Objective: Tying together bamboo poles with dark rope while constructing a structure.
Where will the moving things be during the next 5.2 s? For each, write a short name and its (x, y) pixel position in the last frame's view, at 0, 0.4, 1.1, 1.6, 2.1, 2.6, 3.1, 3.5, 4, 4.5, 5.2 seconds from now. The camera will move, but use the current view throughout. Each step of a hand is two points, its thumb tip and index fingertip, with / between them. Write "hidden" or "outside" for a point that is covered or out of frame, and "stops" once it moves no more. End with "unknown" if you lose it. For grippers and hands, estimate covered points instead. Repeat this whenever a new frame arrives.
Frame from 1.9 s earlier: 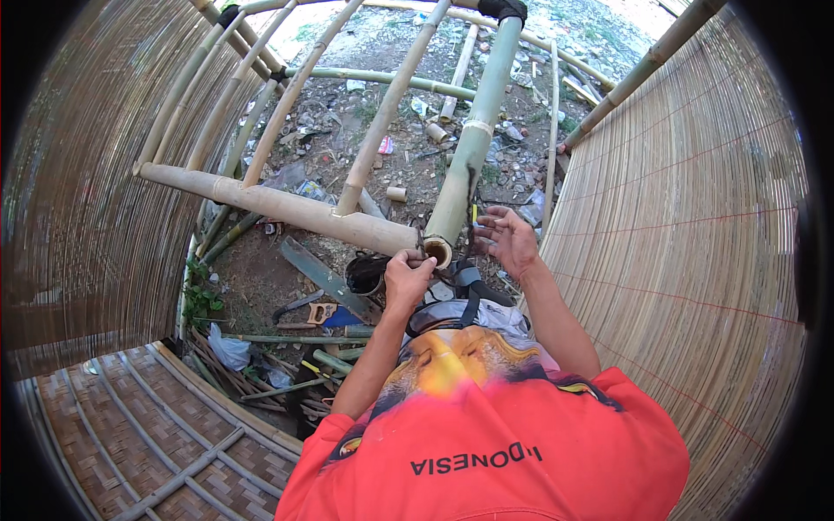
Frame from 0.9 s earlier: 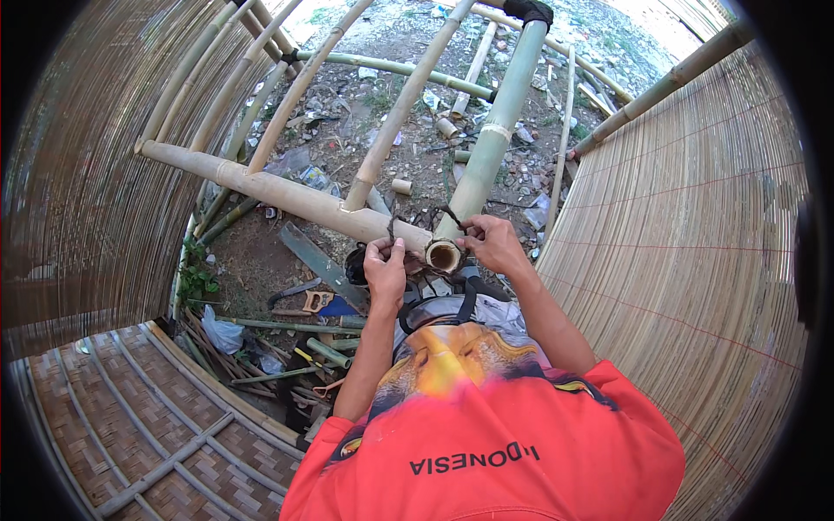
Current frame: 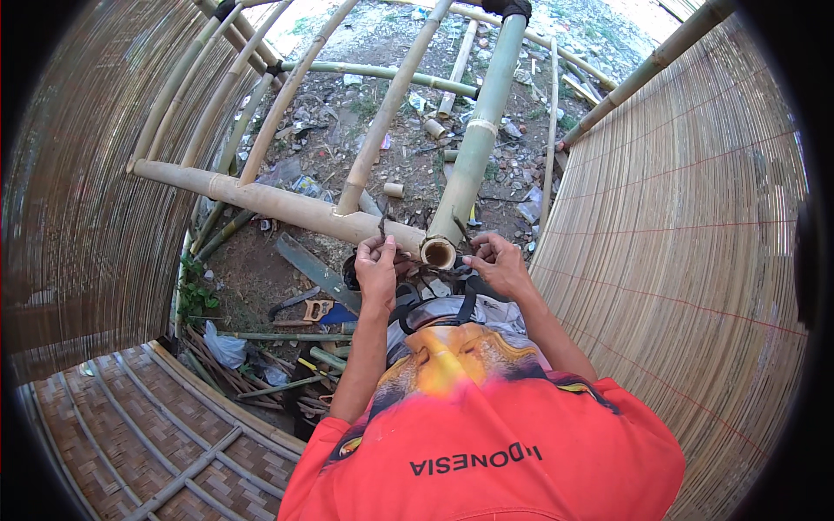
dark fiber rope: (424, 267) (437, 218) (428, 236) (425, 243) (429, 251) (431, 251) (432, 253) (431, 255) (430, 248) (425, 237) (449, 249)
left hand: (389, 238)/(386, 239) (391, 182)/(384, 184) (382, 195)/(374, 200) (402, 205)/(393, 207) (420, 231)/(409, 224) (436, 216)/(427, 215) (435, 242)/(432, 241) (428, 254)/(423, 252) (423, 243)/(412, 235) (385, 269)/(383, 267) (433, 243)/(436, 227)
right hand: (466, 263)/(475, 249) (488, 233)/(488, 234) (462, 253)/(461, 251) (449, 251)/(449, 245) (450, 255)/(447, 246) (469, 229)/(440, 239) (459, 225)/(443, 230) (458, 228)/(438, 236) (442, 238)/(447, 230) (448, 242)/(442, 239) (478, 257)/(478, 251)

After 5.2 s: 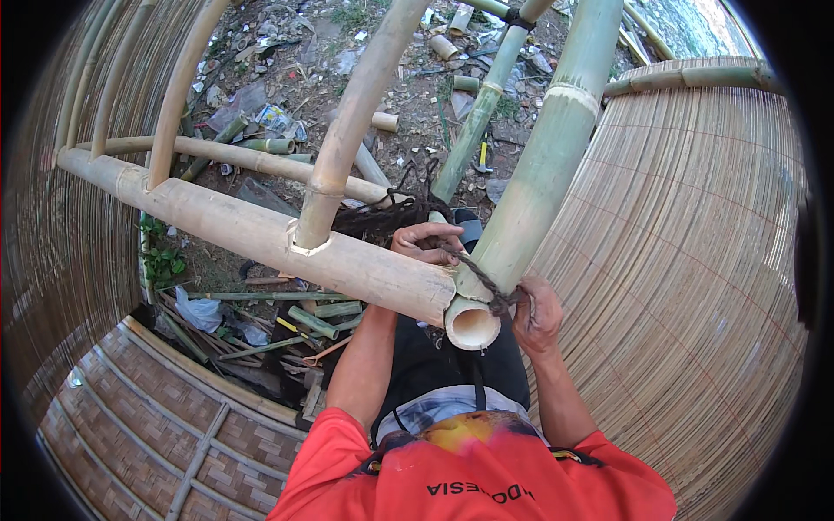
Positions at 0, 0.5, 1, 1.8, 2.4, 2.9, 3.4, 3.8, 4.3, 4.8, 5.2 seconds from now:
dark fiber rope: (477, 271) (465, 272) (465, 274) (468, 274) (458, 263) (463, 262) (385, 292) (395, 292) (407, 305) (427, 316) (432, 315)
left hand: (453, 254)/(460, 230) (435, 241)/(432, 225) (426, 265)/(431, 245) (426, 293)/(421, 273) (434, 298)/(435, 291) (433, 250)/(430, 238) (440, 292)/(440, 290) (443, 294)/(444, 293) (440, 286)/(439, 282) (427, 276)/(430, 286) (424, 286)/(435, 280)
right hand: (516, 289)/(519, 284) (477, 255)/(461, 245) (489, 258)/(461, 236) (488, 318)/(504, 301) (476, 320)/(485, 282) (485, 297)/(474, 276) (482, 287)/(470, 265) (483, 348)/(473, 337) (480, 375)/(485, 368) (456, 388)/(461, 371) (444, 347)/(455, 334)

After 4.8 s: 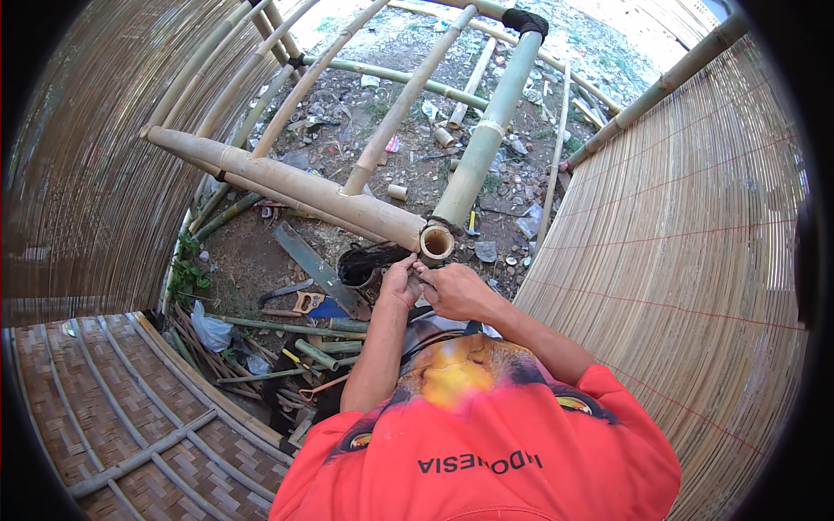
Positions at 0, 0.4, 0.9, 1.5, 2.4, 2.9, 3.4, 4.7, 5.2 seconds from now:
dark fiber rope: (410, 260) (413, 255) (416, 241) (402, 258) (423, 232) (434, 263) (406, 260) (423, 230) (426, 229)
left hand: (414, 253)/(415, 258) (410, 251)/(418, 249) (425, 259)/(418, 256) (409, 262)/(406, 257) (416, 250)/(412, 236) (423, 266)/(414, 244) (407, 261)/(414, 261) (396, 243)/(401, 252) (406, 240)/(408, 241)
right hand: (427, 290)/(431, 285) (417, 247)/(424, 246) (411, 217)/(419, 217) (409, 294)/(416, 291) (438, 231)/(444, 230) (452, 270)/(455, 269) (414, 315)/(418, 310) (435, 199)/(436, 197) (428, 208)/(432, 203)

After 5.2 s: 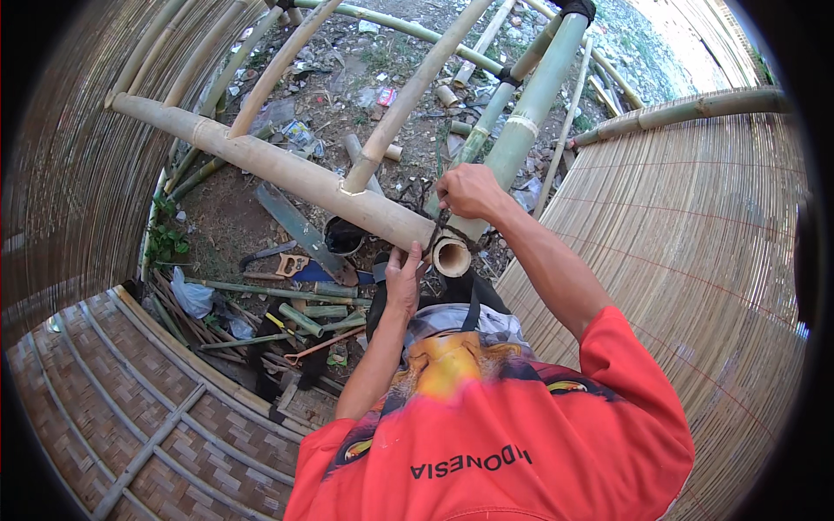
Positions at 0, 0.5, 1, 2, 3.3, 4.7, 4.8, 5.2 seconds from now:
dark fiber rope: (438, 229) (434, 235) (430, 237) (428, 229) (451, 228) (451, 207) (377, 247) (376, 249)
left hand: (415, 242)/(415, 236) (423, 254)/(421, 250) (420, 252)/(412, 242) (419, 239)/(415, 227) (404, 279)/(405, 269) (383, 251)/(384, 242) (365, 265)/(366, 263) (343, 329)/(339, 310)
right hand: (443, 206)/(448, 200) (435, 206)/(441, 200) (436, 202)/(441, 199) (430, 189)/(432, 192) (464, 282)/(472, 274) (521, 240)/(532, 219) (514, 241)/(527, 217) (441, 302)/(452, 274)

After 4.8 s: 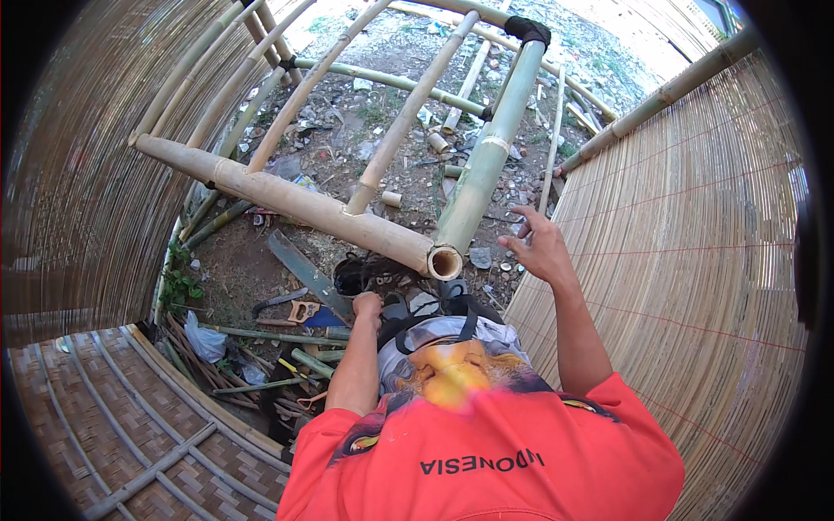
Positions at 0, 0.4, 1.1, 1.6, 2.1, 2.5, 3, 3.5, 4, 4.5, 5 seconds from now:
dark fiber rope: (388, 276) (386, 265) (468, 283) (457, 272) (444, 246) (439, 241) (434, 231) (436, 224) (433, 235) (459, 260) (448, 247)
left hand: (377, 293)/(379, 291) (355, 337)/(352, 321) (453, 290)/(454, 280) (440, 271)/(437, 265) (438, 261)/(439, 253) (445, 262)/(436, 245) (448, 248)/(438, 238) (446, 247)/(441, 233) (442, 249)/(438, 239) (437, 245)/(432, 235) (442, 241)/(438, 231)
right hand: (506, 242)/(517, 222) (445, 301)/(454, 277) (487, 293)/(486, 287) (472, 263)/(476, 258) (459, 255)/(453, 244) (457, 251)/(447, 242) (441, 232)/(436, 229) (431, 196)/(434, 194) (463, 235)/(450, 235) (472, 273)/(470, 272) (469, 256)/(457, 256)

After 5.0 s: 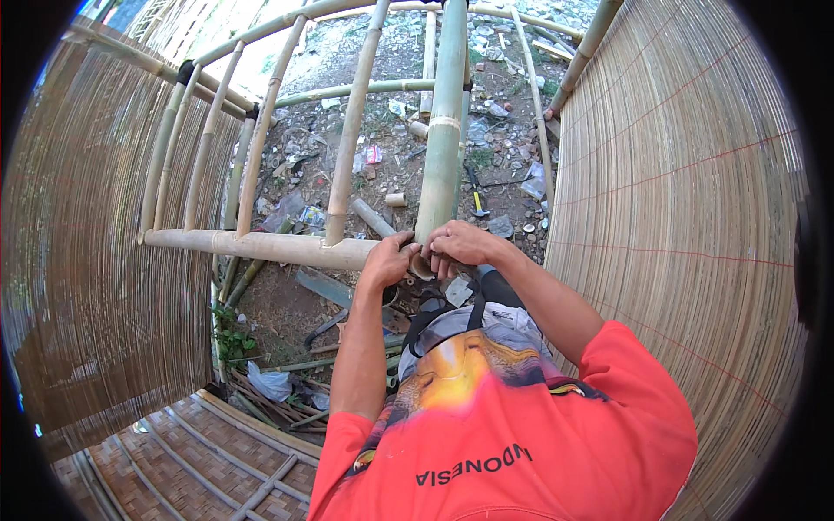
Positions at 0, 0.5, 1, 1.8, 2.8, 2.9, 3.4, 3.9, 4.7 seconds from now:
dark fiber rope: (422, 250) (415, 246) (433, 250) (427, 247) (422, 249) (429, 246) (428, 252) (418, 248) (442, 256)
left hand: (417, 245)/(412, 235) (411, 256)/(402, 255) (468, 284)/(463, 281) (380, 271)/(398, 277) (401, 249)/(415, 254) (410, 249)/(422, 255) (473, 275)/(469, 268) (417, 252)/(411, 242) (414, 245)/(410, 247)
right hand: (442, 253)/(431, 257) (421, 251)/(423, 238) (469, 259)/(468, 252) (462, 250)/(459, 244) (443, 246)/(434, 245) (434, 252)/(427, 244) (428, 253)/(426, 246) (429, 252)/(429, 245) (459, 271)/(457, 269)

